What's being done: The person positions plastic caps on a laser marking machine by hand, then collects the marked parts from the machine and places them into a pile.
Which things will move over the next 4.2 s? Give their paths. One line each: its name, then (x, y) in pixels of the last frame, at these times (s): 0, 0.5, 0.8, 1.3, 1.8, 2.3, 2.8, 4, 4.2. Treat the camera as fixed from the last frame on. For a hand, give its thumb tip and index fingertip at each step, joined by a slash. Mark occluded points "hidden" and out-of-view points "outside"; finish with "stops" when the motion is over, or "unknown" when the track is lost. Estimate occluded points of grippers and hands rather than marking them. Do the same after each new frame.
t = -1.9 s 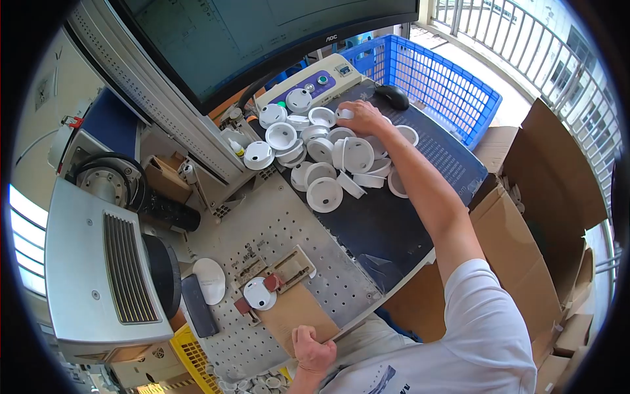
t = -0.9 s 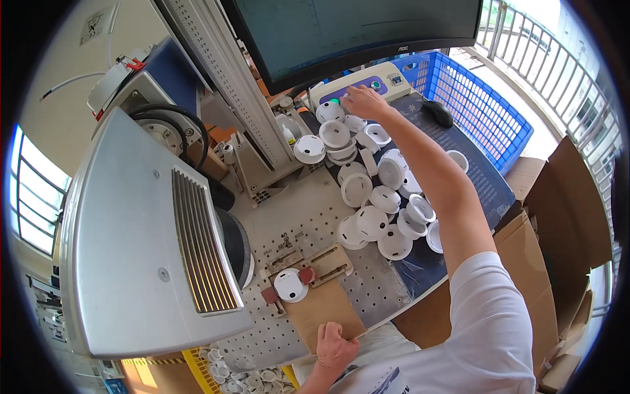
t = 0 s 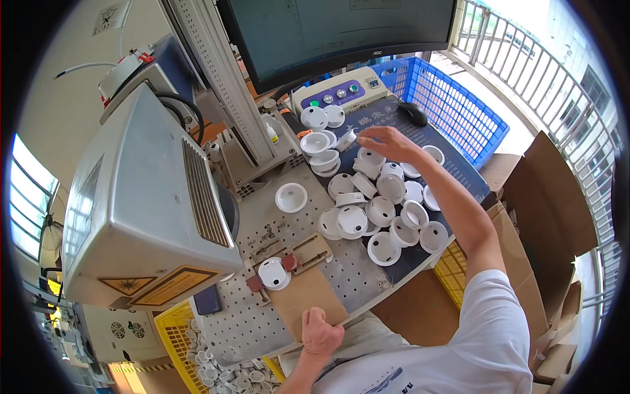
white plastic cap: (275, 273) (275, 273) (275, 273) (275, 273) (274, 272) (274, 315) (256, 323) (212, 370) (200, 379)
white plastic cap: (433, 236) (433, 236) (433, 236) (360, 300) (308, 322) (307, 313) (276, 302) (271, 278) (271, 278)
left hand: (332, 324)/(327, 320) (337, 325)/(330, 322) (334, 325)/(327, 327) (314, 341)/(314, 330) (262, 293)/(260, 281) (275, 327)/(272, 318) (251, 337)/(242, 324) (211, 376)/(198, 364) (192, 383)/(182, 374)
right hand: (361, 141)/(361, 138) (411, 152)/(409, 150) (439, 235)/(444, 210) (381, 278)/(371, 292) (319, 330)/(321, 308) (319, 322)/(323, 305) (289, 310)/(287, 295) (335, 249)/(328, 222) (346, 243)/(336, 217)

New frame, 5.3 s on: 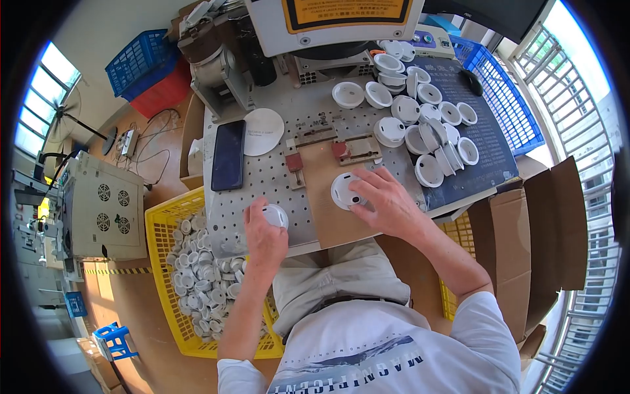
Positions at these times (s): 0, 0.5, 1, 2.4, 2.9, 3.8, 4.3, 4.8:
white plastic cap: (274, 218) (260, 221) (260, 220) hidden hidden hidden hidden hidden
white plastic cap: (348, 191) (321, 171) (317, 158) (321, 150) (257, 221) stops
white plastic cap: (390, 131) (390, 131) (390, 131) (378, 188) (336, 189) (316, 165) (315, 162) (314, 157)
left hand: (274, 228)/(274, 209) (265, 229)/(262, 225) (266, 230)/(262, 226) (328, 165)/(325, 164) (261, 233)/(259, 228) (262, 233)/(258, 229) (261, 233)/(257, 226) (259, 232)/(255, 222)
right hand: (358, 207)/(357, 187) (326, 187)/(323, 167) (320, 173)/(322, 154) (383, 199)/(386, 170) (342, 203)/(342, 181) (318, 182)/(323, 166) (315, 180)/(322, 166) (316, 171)/(326, 148)

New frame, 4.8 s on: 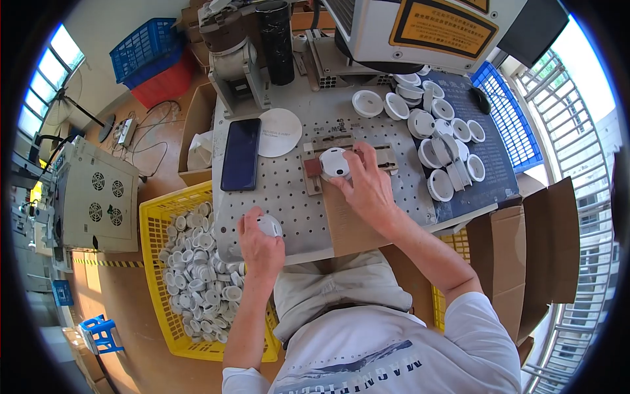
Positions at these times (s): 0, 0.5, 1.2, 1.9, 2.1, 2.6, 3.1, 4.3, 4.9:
white plastic cap: (270, 227) (186, 274) hidden hidden hidden hidden hidden hidden hidden
white plastic cap: (335, 164) (338, 165) (339, 161) (273, 233) (274, 234) (274, 233) (273, 233) hidden hidden
white plastic cap: (440, 185) (441, 184) (400, 195) (348, 195) (342, 187) (337, 174) (337, 164) (339, 163) (253, 228)
white plastic cap: hidden hidden (446, 180) (446, 180) (446, 180) (446, 180) (446, 180) (447, 176) (390, 197)
left hand: (271, 237)/(268, 227) (183, 278)/(178, 264) (348, 177)/(344, 176) (274, 244)/(273, 228) (274, 244)/(273, 229) (277, 243)/(272, 225) (275, 243)/(273, 227) (336, 175)/(331, 174) (254, 237)/(252, 228)
right hand: (337, 179)/(349, 156) (431, 192)/(439, 182) (421, 184)/(422, 181) (349, 215)/(351, 180) (345, 201)/(344, 174) (341, 189)/(339, 165) (338, 180)/(355, 157) (433, 188)/(440, 182) (411, 191)/(402, 199)

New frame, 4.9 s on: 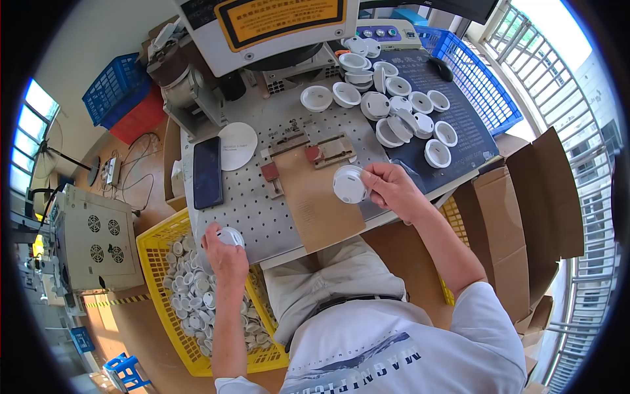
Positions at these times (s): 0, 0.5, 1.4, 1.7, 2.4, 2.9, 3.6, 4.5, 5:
white plastic cap: (230, 238) (230, 238) (231, 238) (231, 239) (208, 260) hidden hidden hidden hidden
white plastic cap: (350, 184) (316, 192) (290, 165) (291, 164) (291, 164) (293, 164) (251, 230) (224, 246) (223, 246)
white plastic cap: hidden hidden (404, 121) (404, 121) (404, 121) (407, 118) (398, 107) (303, 188) (294, 174)
left hand: (232, 247)/(228, 238) (233, 246)/(230, 244) (233, 247)/(232, 245) (233, 247)/(230, 245) (206, 265)/(198, 252) (252, 195)/(250, 193) (252, 243)/(246, 224) (230, 254)/(224, 248) (231, 254)/(224, 248)
right hand: (364, 174)/(358, 184) (322, 207)/(324, 188) (292, 180)/(295, 163) (296, 182)/(310, 172) (300, 178)/(318, 175) (402, 110)/(412, 108) (394, 110)/(410, 108) (303, 203)/(311, 178) (297, 189)/(299, 170)

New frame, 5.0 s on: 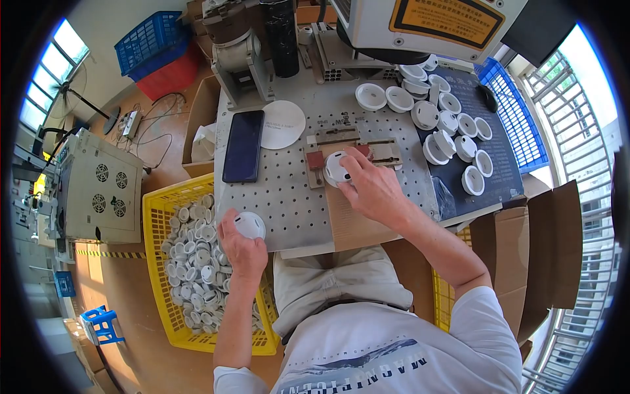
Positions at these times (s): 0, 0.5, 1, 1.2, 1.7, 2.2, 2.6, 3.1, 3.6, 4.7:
white plastic cap: (249, 228) (249, 226) (249, 227) (249, 227) (171, 267) hidden hidden hidden hidden hidden
white plastic cap: (340, 168) (337, 162) (339, 159) (339, 159) (339, 159) (339, 159) (341, 154) (248, 230) (200, 274) (192, 267)
white plastic cap: (444, 144) (444, 144) (444, 144) (444, 144) (444, 144) (447, 141) (446, 155) (359, 194) (341, 169) (339, 158)
left hand: (253, 237)/(247, 229) (253, 238)/(244, 222) (251, 238)/(245, 226) (251, 238)/(245, 222) (167, 269)/(164, 260) (279, 175)/(274, 169) (344, 170)/(340, 165) (246, 239)/(242, 224) (191, 277)/(187, 271) (190, 275)/(183, 259)
right hand: (343, 185)/(350, 167) (338, 178)/(346, 160) (348, 194)/(352, 181) (353, 189)/(356, 176) (358, 187)/(360, 177) (447, 138)/(464, 135) (456, 161)/(470, 147) (363, 212)/(368, 193) (338, 184)/(347, 166) (422, 159)/(429, 148)

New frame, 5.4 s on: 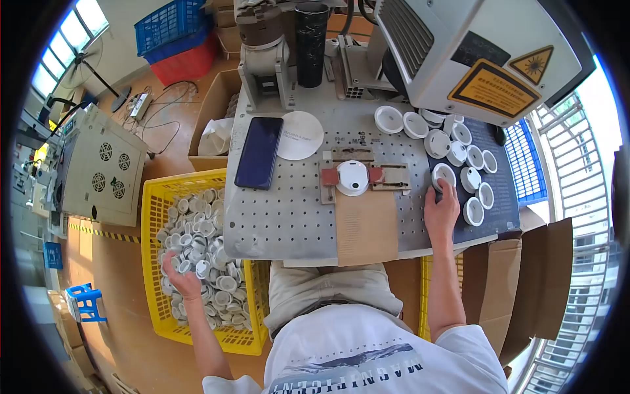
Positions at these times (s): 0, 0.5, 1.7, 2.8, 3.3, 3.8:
white plastic cap: (352, 177) (352, 177) (279, 226) (169, 271) hidden hidden
white plastic cap: (443, 177) (413, 204) (352, 193) (353, 178) (353, 178) (280, 228)
white plastic cap: (474, 211) (474, 211) (474, 211) (477, 211) (472, 213) (381, 219)
left hand: (185, 270)/(175, 251) (296, 209)/(298, 186) (284, 237)/(281, 229) (159, 272)/(152, 258) (337, 189)/(331, 189) (282, 239)/(283, 233)
right hand: (436, 187)/(442, 179) (435, 202)/(428, 203) (354, 209)/(360, 191) (462, 215)/(471, 207) (473, 222)/(474, 221) (400, 215)/(402, 204)

